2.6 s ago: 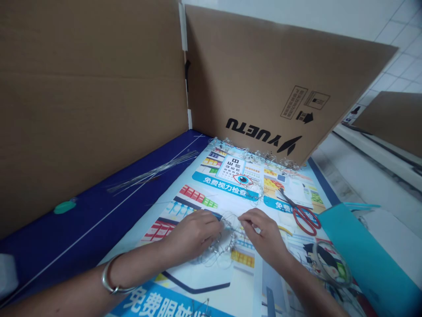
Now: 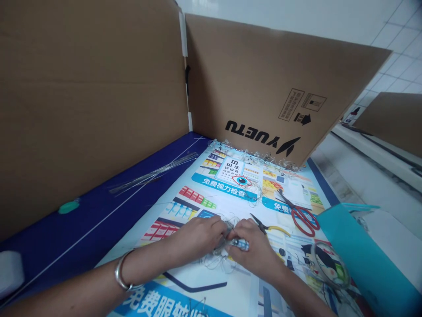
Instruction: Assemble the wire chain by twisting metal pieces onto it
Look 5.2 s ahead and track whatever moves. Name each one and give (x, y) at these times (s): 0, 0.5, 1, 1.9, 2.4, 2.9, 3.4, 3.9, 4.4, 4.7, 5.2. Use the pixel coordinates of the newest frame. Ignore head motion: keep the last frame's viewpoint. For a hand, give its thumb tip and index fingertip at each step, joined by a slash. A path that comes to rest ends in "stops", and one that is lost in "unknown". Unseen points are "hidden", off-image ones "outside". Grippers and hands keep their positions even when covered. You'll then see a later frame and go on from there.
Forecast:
looped wire chain with metal beads: (222, 247) (220, 251) (220, 250) (220, 251) (221, 250) (221, 251) (222, 250) (223, 250) (222, 249) (225, 244) (229, 240)
left hand: (218, 235)/(220, 236) (217, 237)/(222, 242) (213, 238)/(222, 242) (213, 239)/(224, 244) (218, 239)/(222, 243) (218, 239)/(225, 240) (216, 238)/(221, 240) (219, 237)/(223, 236) (218, 240)/(226, 233) (205, 226)/(212, 225) unknown
right hand: (232, 247)/(229, 244) (235, 251)/(229, 254) (235, 250)/(230, 254) (234, 249)/(229, 254) (233, 249)/(233, 247) (230, 254)/(230, 237) (233, 250)/(231, 237) (233, 250)/(231, 238) (234, 248)/(230, 235) (241, 246)/(237, 230) (245, 231)/(243, 229)

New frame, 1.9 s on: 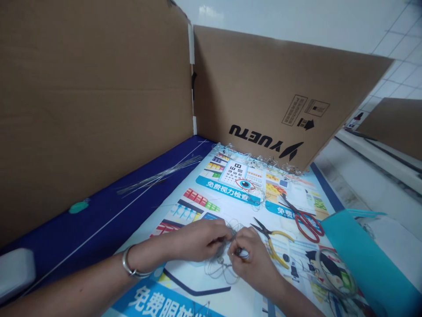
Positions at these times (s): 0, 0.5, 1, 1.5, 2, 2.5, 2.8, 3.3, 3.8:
looped wire chain with metal beads: (223, 255) (224, 254) (224, 255) (225, 254) (226, 254) (226, 253) (228, 248) (232, 244) (234, 248)
left hand: (217, 243)/(228, 248) (221, 243)/(226, 246) (222, 243)/(228, 243) (219, 241)/(225, 244) (223, 240)/(227, 240) (222, 244)/(230, 237) (209, 229)/(216, 228) unknown
right hand: (238, 253)/(233, 258) (237, 253)/(237, 251) (234, 258)/(233, 240) (237, 254)/(235, 241) (237, 254)/(235, 242) (238, 252)/(234, 239) (245, 250)/(241, 234) (249, 235)/(246, 233) (250, 241)/(245, 237)

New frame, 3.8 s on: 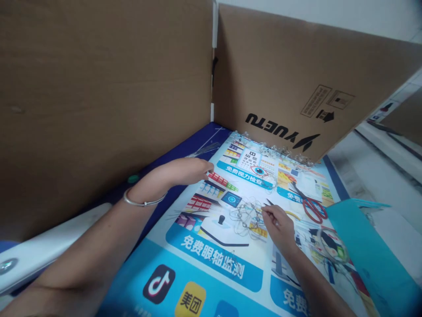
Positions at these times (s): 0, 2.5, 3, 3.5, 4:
looped wire chain with metal beads: (251, 219) (270, 204) stops
small looped wire ring: (269, 184) (269, 184) (267, 181) (257, 191) (252, 191)
left hand: (207, 177)/(206, 178) (216, 187)/(221, 187) (219, 183)/(218, 186) (220, 183)/(220, 184) (226, 180)/(226, 183)
right hand: (265, 214)/(261, 211) (319, 243)/(309, 240) (278, 186)/(278, 180) (266, 187)/(266, 184) (262, 188)/(261, 185)

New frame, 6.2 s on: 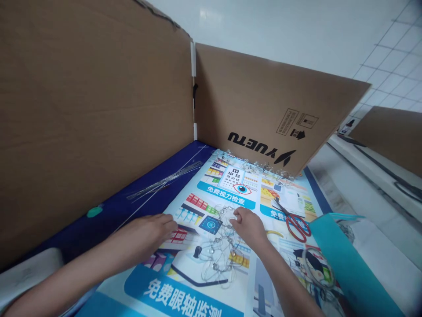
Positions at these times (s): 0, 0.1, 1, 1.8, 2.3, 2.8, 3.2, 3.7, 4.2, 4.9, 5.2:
right hand: (234, 221)/(236, 216) (236, 218)/(238, 214) (271, 237)/(269, 234) (237, 268)/(233, 262) (231, 269)/(228, 266) (236, 271)/(230, 271) (235, 256)/(231, 254) (231, 252)/(230, 259) (235, 251)/(231, 252) (237, 246)/(234, 247) (238, 244)/(234, 244)

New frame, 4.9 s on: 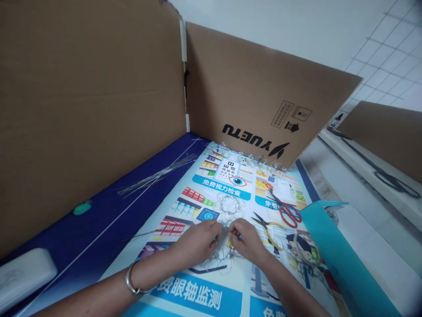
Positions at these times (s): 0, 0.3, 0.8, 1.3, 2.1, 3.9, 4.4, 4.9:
looped wire chain with metal beads: (222, 248) (222, 248) (223, 246) (225, 245) (225, 246) (239, 237) stops
teal cardboard box: (345, 251) (345, 251) (345, 251) (345, 251) (347, 253) (362, 265) (353, 263) (354, 263)
small clear plastic bag: hidden hidden hidden hidden hidden (382, 288) (370, 284) (376, 289)
left hand: (212, 239)/(217, 238) (214, 237)/(218, 236) (216, 237)/(219, 237) (215, 237)/(221, 236) (218, 228)/(219, 233) (333, 272)/(358, 277) (334, 275)/(360, 279) (329, 281)/(350, 282)
right hand: (235, 234)/(232, 235) (236, 232)/(232, 233) (236, 232)/(234, 233) (241, 228)/(238, 229) (341, 247)/(348, 233) (400, 301)/(402, 291) (366, 278)/(368, 269) (383, 282)/(384, 272)

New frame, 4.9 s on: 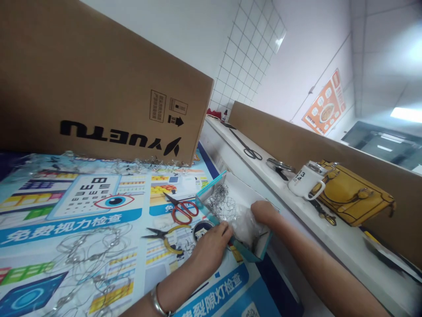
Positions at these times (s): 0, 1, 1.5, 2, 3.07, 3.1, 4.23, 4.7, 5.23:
small clear plastic bag: (247, 225) (245, 232) (233, 204) stops
right hand: (253, 216)/(254, 209) (243, 237)/(242, 231) (232, 197)/(234, 197) (236, 240)/(238, 243) (245, 218)/(246, 219) (245, 218)/(247, 219) (239, 221)/(237, 221) (155, 243)/(154, 246) (169, 229)/(168, 233)

